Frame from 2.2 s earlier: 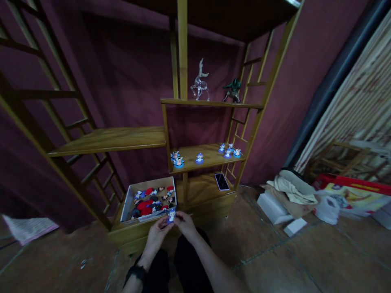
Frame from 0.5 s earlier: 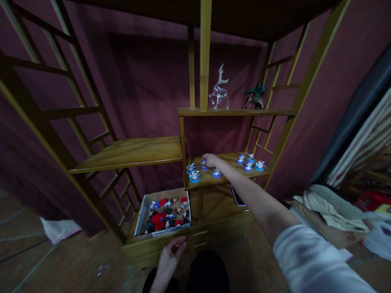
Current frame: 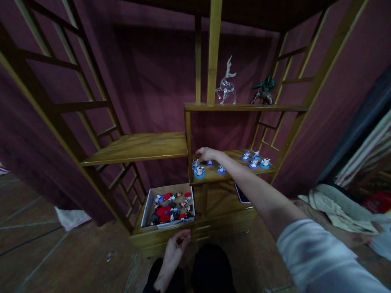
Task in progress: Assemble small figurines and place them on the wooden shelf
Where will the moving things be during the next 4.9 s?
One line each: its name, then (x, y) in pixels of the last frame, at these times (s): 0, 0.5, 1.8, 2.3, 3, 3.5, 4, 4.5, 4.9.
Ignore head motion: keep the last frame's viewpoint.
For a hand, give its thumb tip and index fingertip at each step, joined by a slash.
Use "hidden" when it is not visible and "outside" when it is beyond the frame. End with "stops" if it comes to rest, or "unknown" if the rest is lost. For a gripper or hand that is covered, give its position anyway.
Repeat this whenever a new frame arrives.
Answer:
white and purple figurine on a purple base: (221, 169) (221, 169) (221, 169) (221, 169) (221, 169) (215, 170) (213, 170) (219, 172) (219, 172)
left hand: (191, 237)/(191, 232) (190, 235)/(190, 231) (192, 237)/(191, 233) (191, 235)/(192, 231) (192, 236)/(192, 232) (192, 237)/(192, 233) (192, 237)/(192, 234) (160, 225)/(160, 222) (147, 206)/(143, 203)
right hand: (199, 164)/(195, 158) (198, 165)/(194, 162) (200, 174)/(196, 171) (211, 161)/(207, 158) (217, 165)/(214, 162) (218, 171)/(212, 169) (215, 172)/(209, 168) (205, 208)/(200, 205) (178, 203)/(176, 204)

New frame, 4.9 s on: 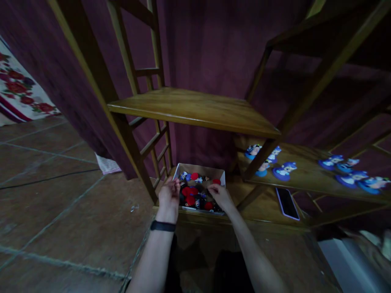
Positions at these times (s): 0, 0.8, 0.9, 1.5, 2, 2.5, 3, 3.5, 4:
round purple figurine base: hidden (192, 190) (192, 190) (201, 179) (199, 172) (180, 170) (186, 172) (194, 173) (197, 174)
small white and purple figurine body: hidden hidden hidden hidden hidden (199, 200) (198, 191) (203, 171) (202, 171)
left hand: (177, 182)/(173, 178) (176, 175)/(174, 170) (177, 175)/(175, 170) (187, 178)/(186, 173) (194, 173)/(195, 171) (183, 171)/(183, 169) (184, 174)/(184, 172) (193, 175)/(191, 174) (197, 174)/(197, 175)
right hand: (210, 189)/(207, 189) (202, 184)/(199, 181) (195, 188)/(192, 184) (202, 179)/(202, 176) (202, 171)/(201, 168) (207, 175)/(205, 176) (200, 195)/(201, 189) (205, 174)/(206, 170) (203, 175)/(203, 171)

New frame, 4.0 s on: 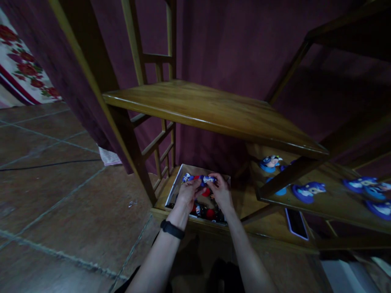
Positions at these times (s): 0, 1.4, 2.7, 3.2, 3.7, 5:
round purple figurine base: (202, 181) (203, 182) (204, 184) (203, 187) (205, 190) (213, 198)
small white and purple figurine body: (209, 179) (210, 182) (208, 181) (206, 182) (206, 184) (210, 197)
left hand: (202, 181)/(201, 182) (204, 181)/(205, 186) (206, 186)/(204, 181) (205, 188)/(202, 185) (203, 185)/(202, 185) (208, 199)/(206, 192)
right hand: (209, 182)/(209, 177) (210, 184)/(208, 180) (208, 185)/(206, 183) (206, 187)/(204, 185) (211, 185)/(209, 183) (216, 201)/(213, 193)

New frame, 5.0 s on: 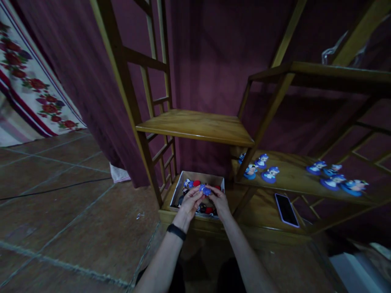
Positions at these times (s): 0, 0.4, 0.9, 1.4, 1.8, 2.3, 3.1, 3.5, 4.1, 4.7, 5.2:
round purple figurine base: (206, 191) (205, 228) (205, 252) (205, 247) (203, 245) (214, 239) (222, 246) (210, 243) stops
small white and purple figurine body: (202, 188) (205, 218) (205, 240) (205, 237) (205, 238) (215, 232) (221, 239) (210, 234) stops
left hand: (203, 193)/(201, 188) (202, 220)/(203, 221) (204, 244)/(204, 238) (207, 246)/(205, 236) (205, 247)/(204, 240) (208, 256)/(214, 236) (210, 263)/(221, 243) (212, 248)/(210, 234) (211, 245)/(207, 237) (211, 243)/(208, 235) (208, 241)/(209, 237)
right hand: (208, 192)/(206, 187) (210, 223)/(209, 221) (209, 249)/(207, 243) (209, 245)/(208, 243) (207, 245)/(207, 245) (214, 244)/(213, 235) (217, 250)/(220, 238) (218, 247)/(218, 242) (218, 244)/(217, 241) (218, 247)/(216, 241) (220, 248)/(217, 237)

